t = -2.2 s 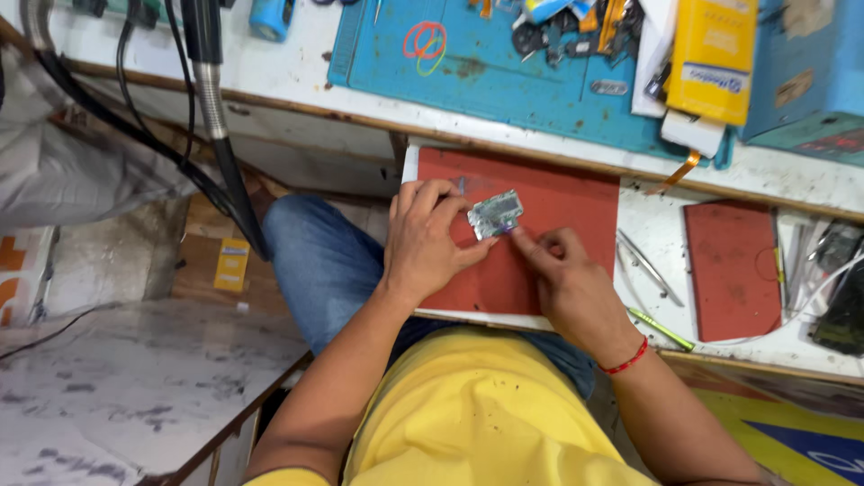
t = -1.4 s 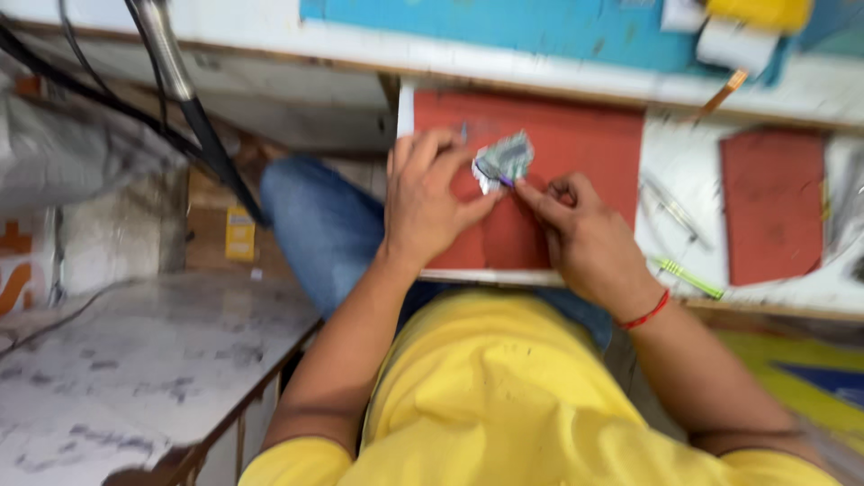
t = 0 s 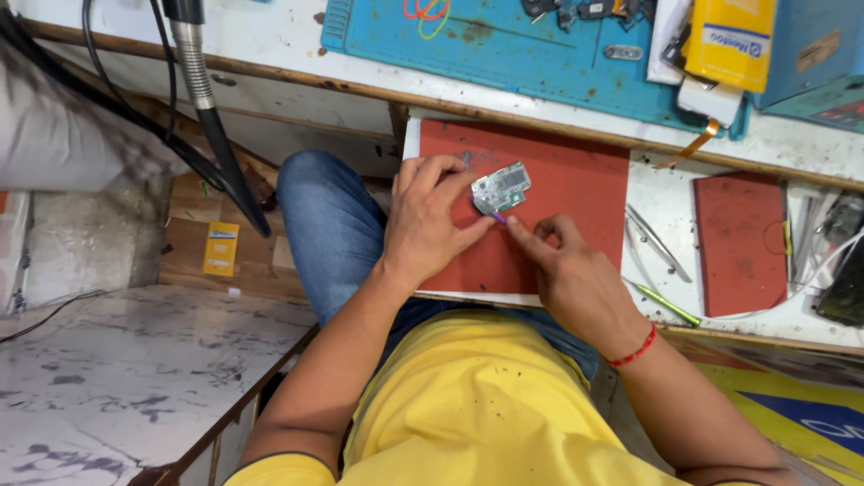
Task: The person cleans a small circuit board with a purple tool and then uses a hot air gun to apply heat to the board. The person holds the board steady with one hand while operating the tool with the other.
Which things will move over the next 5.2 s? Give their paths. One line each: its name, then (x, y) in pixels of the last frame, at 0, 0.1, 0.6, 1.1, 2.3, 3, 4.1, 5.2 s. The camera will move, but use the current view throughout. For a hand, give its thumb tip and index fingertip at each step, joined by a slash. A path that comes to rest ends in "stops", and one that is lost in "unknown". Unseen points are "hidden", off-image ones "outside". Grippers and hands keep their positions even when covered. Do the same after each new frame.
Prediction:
purple-handled toothbrush: (499, 217) (495, 196) (547, 176) (513, 208) (533, 196) (544, 173) (514, 199) (526, 176)
left hand: (487, 223)/(472, 175) (489, 222)/(472, 169) (492, 225)/(478, 188) (493, 226)/(475, 186) (507, 227)/(483, 184) (508, 224)/(480, 193) (501, 216)/(478, 170) (495, 216)/(470, 179)
right hand: (540, 256)/(506, 215) (531, 239)/(504, 199) (567, 230)/(551, 185) (544, 246)/(516, 198) (562, 241)/(542, 195) (580, 222)/(554, 176) (555, 238)/(522, 196) (560, 226)/(533, 181)

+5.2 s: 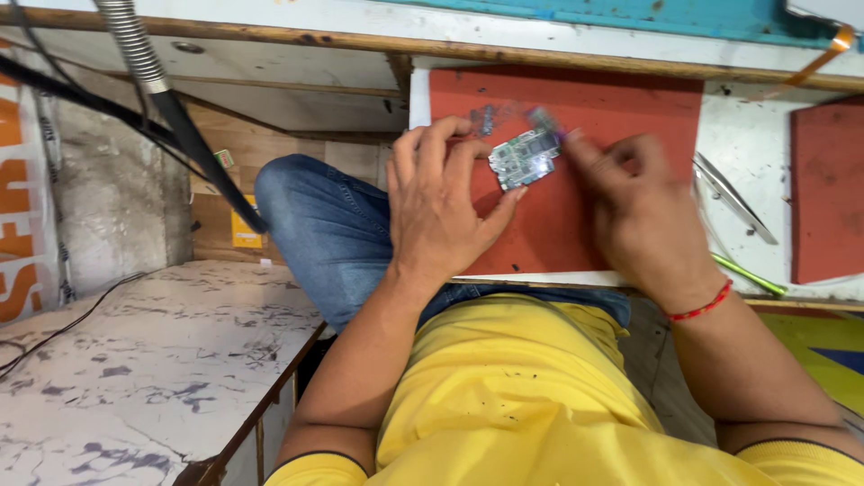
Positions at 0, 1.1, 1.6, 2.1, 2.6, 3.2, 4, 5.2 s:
small green circuit board: (524, 159) (530, 158) (520, 167) (524, 153) (513, 151) (510, 155) (505, 159) (515, 147)
purple-handled toothbrush: (559, 136) (541, 159) (553, 143) (540, 143) (557, 129) (531, 172) (552, 138) (512, 136)
right hand: (602, 196)/(569, 143) (591, 211)/(550, 162) (593, 193)/(563, 151) (590, 196)/(547, 154) (593, 179)/(561, 135) (579, 213)/(542, 169) (593, 193)/(559, 149) (567, 185)/(517, 136)

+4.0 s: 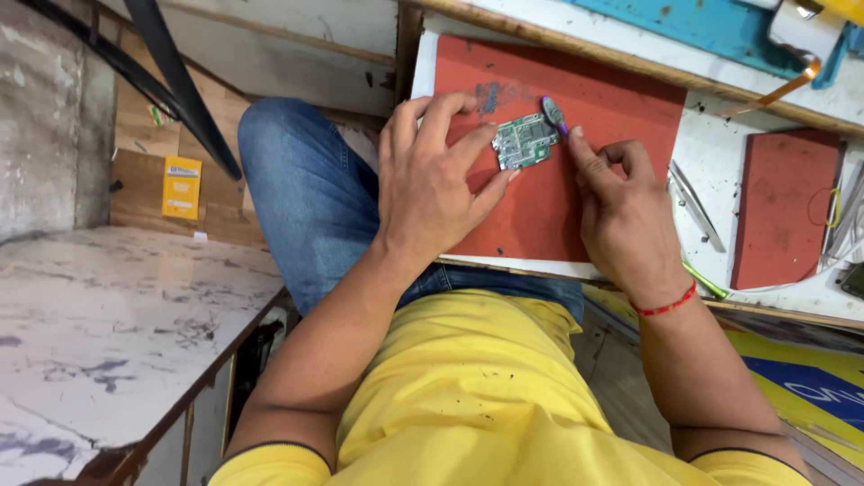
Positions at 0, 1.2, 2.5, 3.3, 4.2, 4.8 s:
small green circuit board: (525, 140) (532, 130) (536, 136) (538, 132) (542, 136) (546, 138)
purple-handled toothbrush: (562, 128) (529, 119) (540, 151) (550, 143) (548, 156) (546, 157)
left hand: (522, 164)/(506, 111) (517, 172)/(503, 121) (512, 172)/(498, 123) (513, 174)/(496, 129) (516, 180)/(499, 133) (522, 180)/(503, 131)
right hand: (593, 189)/(568, 140) (577, 177)/(536, 118) (589, 200)/(551, 146) (598, 201)/(564, 150) (591, 220)/(554, 167) (593, 218)/(560, 161)

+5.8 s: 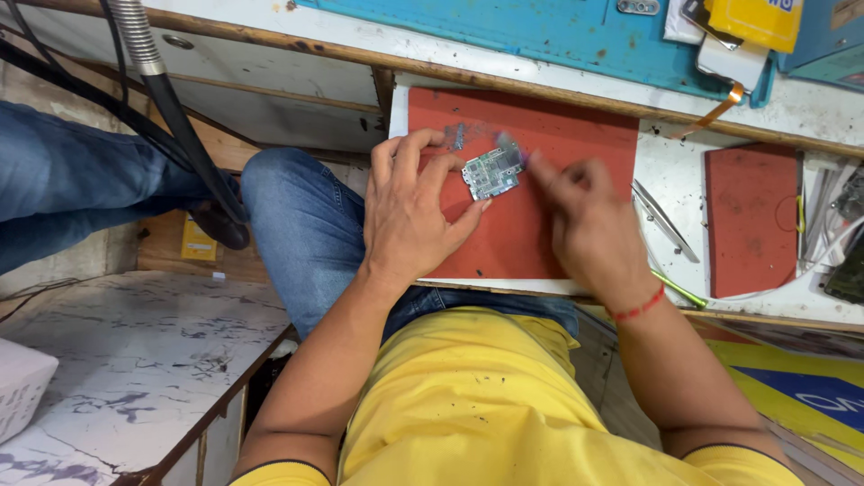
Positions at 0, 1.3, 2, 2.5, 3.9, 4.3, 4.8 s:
purple-handled toothbrush: (522, 155) (512, 184) (528, 157) (518, 173) (510, 181) (555, 163) (521, 170)
left hand: (480, 207)/(458, 167) (488, 204)/(466, 151) (482, 210)/(473, 163) (480, 206)/(468, 162) (485, 206)/(463, 174) stops
right hand: (563, 210)/(532, 164) (557, 236)/(515, 189) (568, 210)/(536, 163) (563, 222)/(527, 178) (558, 233)/(520, 184) (579, 206)/(561, 168) (561, 223)/(530, 177)

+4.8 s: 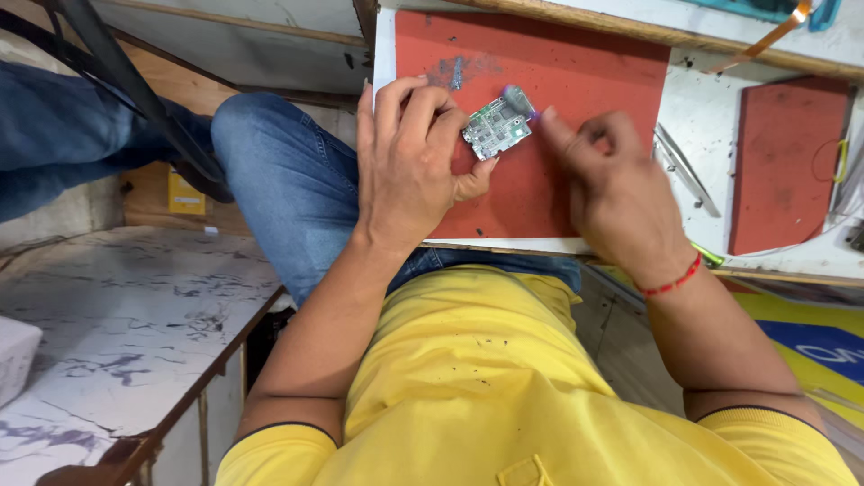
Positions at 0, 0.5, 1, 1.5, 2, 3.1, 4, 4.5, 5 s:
small green circuit board: (497, 126) (499, 123) (504, 120) (509, 103) (515, 124) (516, 123) (514, 124) stops
purple-handled toothbrush: (535, 116) (510, 138) (509, 136) (494, 145) (552, 103) (511, 143) (540, 106) stops
left hand: (490, 158)/(461, 122) (483, 166)/(462, 123) (487, 164)/(463, 121) (484, 155)/(463, 103) (514, 153)/(493, 103) (503, 159)/(476, 107) (500, 157)/(471, 109) (504, 157)/(477, 109) (506, 155)/(478, 108)
right hand: (577, 178)/(544, 124) (567, 190)/(521, 143) (568, 184)/(524, 133) (547, 193)/(507, 150) (584, 160)/(559, 111) (571, 184)/(526, 138) (583, 161)/(557, 111) (577, 154)/(551, 103) (584, 167)/(552, 120)

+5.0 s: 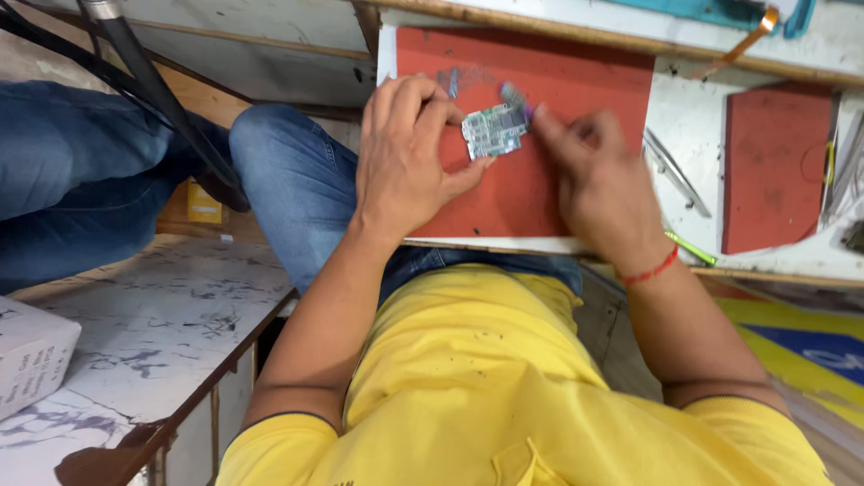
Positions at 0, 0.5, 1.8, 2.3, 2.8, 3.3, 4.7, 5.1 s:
small green circuit board: (494, 131) (474, 122) (474, 122) (457, 121) (455, 120) (466, 120) (450, 100) (451, 103)
purple-handled toothbrush: (528, 112) (613, 78) hidden hidden (587, 69) stops
black hot air gun with hose: (103, 4) hidden (347, 129) (338, 147) (346, 158) (350, 161) (339, 165) (321, 156)
left hand: (495, 158)/(467, 114) outside (404, 109)/(413, 99) (393, 123)/(397, 107) (401, 132)/(401, 123) (401, 131)/(401, 119) (399, 140)/(389, 117) (391, 125)/(384, 105)
right hand: (572, 169)/(540, 125) (608, 138)/(633, 95) (508, 112)/(506, 32) (497, 124)/(476, 83) (495, 124)/(478, 83) (500, 121)/(485, 79) (493, 108)/(483, 69) (495, 107)/(477, 65)

